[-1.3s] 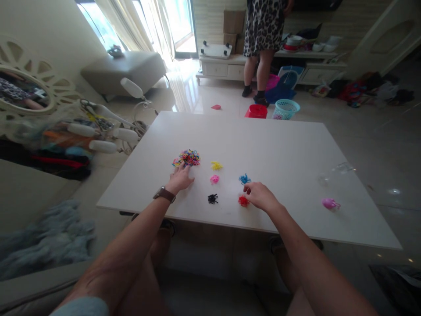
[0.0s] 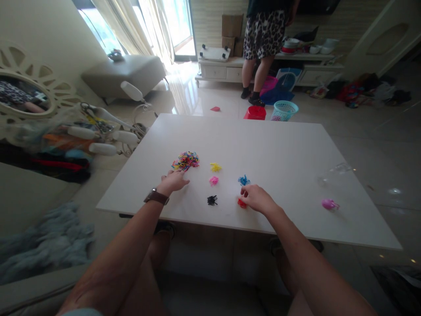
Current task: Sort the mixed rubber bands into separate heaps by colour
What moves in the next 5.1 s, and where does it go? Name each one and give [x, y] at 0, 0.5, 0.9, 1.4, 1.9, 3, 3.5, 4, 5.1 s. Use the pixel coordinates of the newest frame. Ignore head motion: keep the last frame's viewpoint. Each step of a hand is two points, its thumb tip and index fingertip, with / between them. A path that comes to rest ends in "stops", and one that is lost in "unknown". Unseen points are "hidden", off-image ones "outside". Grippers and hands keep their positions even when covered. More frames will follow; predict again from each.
red rubber band: hidden hidden hidden hidden hidden [222, 186] [228, 192] [236, 184] hidden
left hand: [189, 180]/[186, 173] [190, 182]/[188, 174] [188, 178]/[186, 173] [190, 180]/[189, 177] [192, 181]/[191, 176] [226, 188]/[222, 184] [227, 192]/[226, 191] [229, 182]/[227, 183] [231, 182]/[230, 186]
right hand: [244, 198]/[242, 197] [244, 198]/[241, 198] [243, 198]/[242, 199] [243, 198]/[241, 199] [252, 176]/[259, 158] [245, 185]/[249, 168] [229, 195]/[229, 187] [239, 186]/[239, 187] [233, 185]/[231, 183]

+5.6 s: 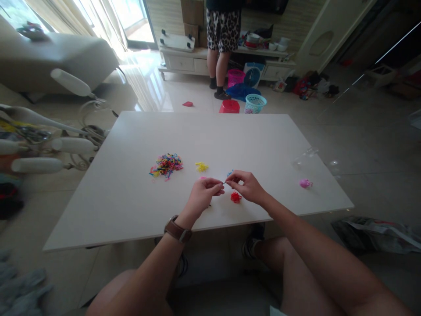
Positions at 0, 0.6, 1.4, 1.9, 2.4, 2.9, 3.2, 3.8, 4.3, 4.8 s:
black rubber band: [224, 183] [208, 201] hidden hidden hidden hidden hidden hidden hidden hidden
left hand: [226, 184]/[223, 184] [211, 174]/[207, 176] [204, 171]/[201, 173] [197, 163]/[195, 164] [177, 163]/[176, 160] [167, 180]/[164, 179] [169, 181]/[167, 179] [172, 178]/[170, 174] [173, 178]/[173, 176] [168, 173]/[169, 174]
right hand: [227, 181]/[226, 183] [211, 201]/[210, 204] [208, 197]/[209, 197] [213, 199]/[215, 199] [220, 196]/[217, 192] [222, 190]/[218, 171] [220, 191]/[213, 173] [218, 195]/[210, 177] [218, 194]/[210, 175] [220, 187]/[215, 168]

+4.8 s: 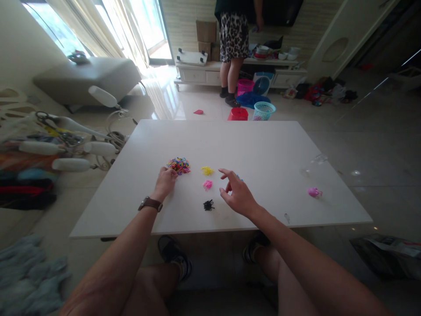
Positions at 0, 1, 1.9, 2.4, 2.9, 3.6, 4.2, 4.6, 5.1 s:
blue rubber band: hidden [213, 183] [238, 176] hidden hidden hidden hidden hidden hidden
pink rubber band: hidden hidden [217, 190] [222, 188] [222, 188] [203, 182] [203, 185] hidden hidden
left hand: [177, 175]/[177, 176] [216, 186]/[213, 183] [221, 186]/[216, 186] [224, 187]/[219, 185] [226, 189]/[219, 187] [205, 182]/[203, 180] [201, 185]/[203, 183] [201, 189]/[202, 183] [192, 188]/[181, 184]
right hand: [223, 190]/[218, 171] [214, 186]/[210, 184] [241, 177]/[239, 175] [224, 190]/[222, 189] [224, 188]/[223, 190] [225, 186]/[224, 184] [226, 187]/[225, 187] [226, 189]/[224, 190] [228, 187]/[224, 185]

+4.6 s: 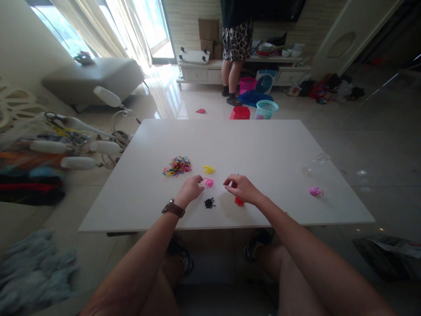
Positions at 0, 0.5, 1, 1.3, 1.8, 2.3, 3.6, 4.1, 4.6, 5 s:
pink rubber band: hidden hidden hidden hidden hidden [218, 189] [204, 175] [211, 177] [221, 188] [220, 187]
left hand: [203, 187]/[203, 182] [194, 186]/[183, 182] [190, 185]/[182, 181] [190, 185]/[183, 182] [199, 187]/[197, 186] [215, 200]/[222, 195] [202, 183]/[206, 176] [206, 183]/[212, 178] [223, 191]/[222, 190] [220, 187]/[220, 189]
right hand: [227, 187]/[225, 188] [228, 186]/[225, 184] [234, 176]/[234, 156] [227, 188]/[221, 184] [231, 179]/[232, 159] [223, 192]/[219, 191] [228, 188]/[225, 190] [229, 188]/[226, 190] [225, 186]/[223, 186] [224, 188]/[222, 187]

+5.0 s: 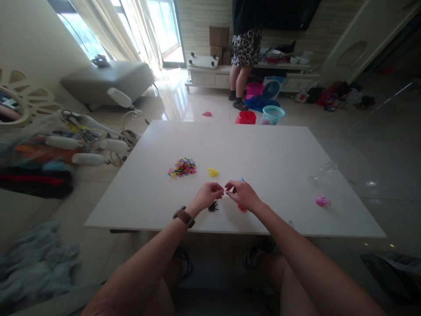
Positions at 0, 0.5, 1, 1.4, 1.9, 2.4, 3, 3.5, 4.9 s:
pink rubber band: [224, 190] [210, 183] hidden hidden hidden hidden hidden hidden hidden
yellow rubber band: hidden hidden hidden hidden [173, 175] [173, 173] [227, 179] stops
left hand: [224, 191]/[223, 192] [208, 184]/[210, 185] [188, 180]/[189, 180] [177, 177]/[174, 173] [174, 176]/[173, 176] [175, 172]/[174, 172] [228, 183]/[227, 183] stops
right hand: [227, 192]/[225, 191] [228, 193]/[227, 190] [229, 193]/[227, 191] [229, 194]/[227, 191] [229, 193]/[228, 191] [229, 193]/[227, 191] [229, 181]/[224, 180] [228, 182]/[225, 182] [230, 181]/[229, 183]

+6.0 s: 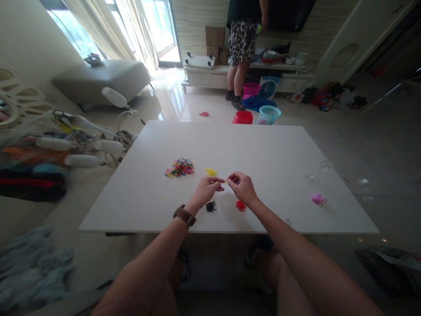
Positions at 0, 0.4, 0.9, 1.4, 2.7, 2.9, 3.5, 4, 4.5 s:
yellow rubber band: [226, 181] [227, 180] [226, 181] [226, 182] [222, 181] [223, 181] [208, 174] hidden hidden
left hand: [220, 184]/[226, 183] [224, 184]/[227, 183] [225, 187]/[225, 182] [225, 188]/[227, 188] [224, 186]/[222, 180] [225, 187]/[224, 180] [207, 177]/[209, 173] [230, 183]/[229, 183] [207, 173]/[206, 171]

